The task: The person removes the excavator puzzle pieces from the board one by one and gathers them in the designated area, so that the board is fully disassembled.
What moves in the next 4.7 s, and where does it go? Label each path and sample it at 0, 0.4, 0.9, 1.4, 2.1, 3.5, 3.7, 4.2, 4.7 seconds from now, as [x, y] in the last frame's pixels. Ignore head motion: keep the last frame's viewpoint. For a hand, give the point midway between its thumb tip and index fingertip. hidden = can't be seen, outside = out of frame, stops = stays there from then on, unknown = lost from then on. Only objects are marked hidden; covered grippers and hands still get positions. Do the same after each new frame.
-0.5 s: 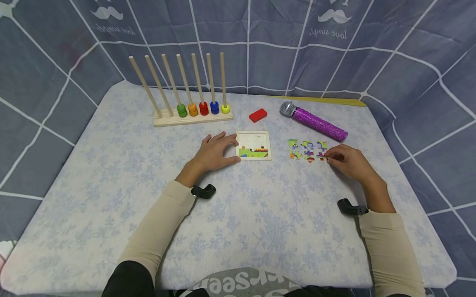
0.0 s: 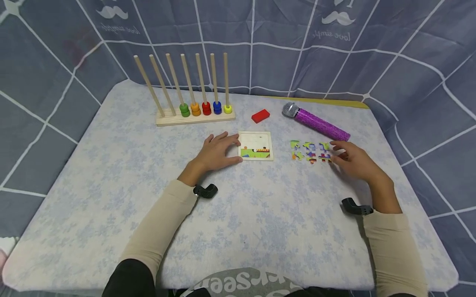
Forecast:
green corner puzzle piece: [246, 153] [246, 153] [246, 153] [246, 151] [245, 152] [299, 168] stops
right hand: [328, 151] [277, 144] [245, 154] [245, 153] [246, 150] [303, 163] [301, 164] [301, 164] [299, 169]

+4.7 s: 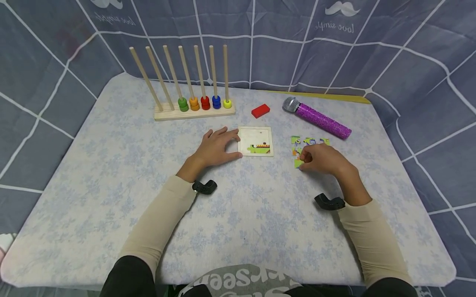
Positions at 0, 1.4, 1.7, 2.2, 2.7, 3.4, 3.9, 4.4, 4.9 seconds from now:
green edge puzzle piece: [256, 148] [256, 148] [254, 149] [254, 149] [257, 148] [313, 167] stops
right hand: [300, 165] [251, 151] [251, 150] [253, 147] [258, 145] [316, 167] [316, 168] [317, 167] [311, 158]

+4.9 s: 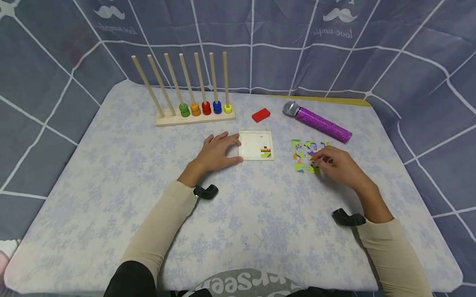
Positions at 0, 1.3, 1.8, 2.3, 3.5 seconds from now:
green and orange corner puzzle piece: [266, 152] [266, 152] [265, 152] [264, 151] [308, 150]
right hand: [311, 161] [263, 155] [263, 153] [261, 152] [308, 153]

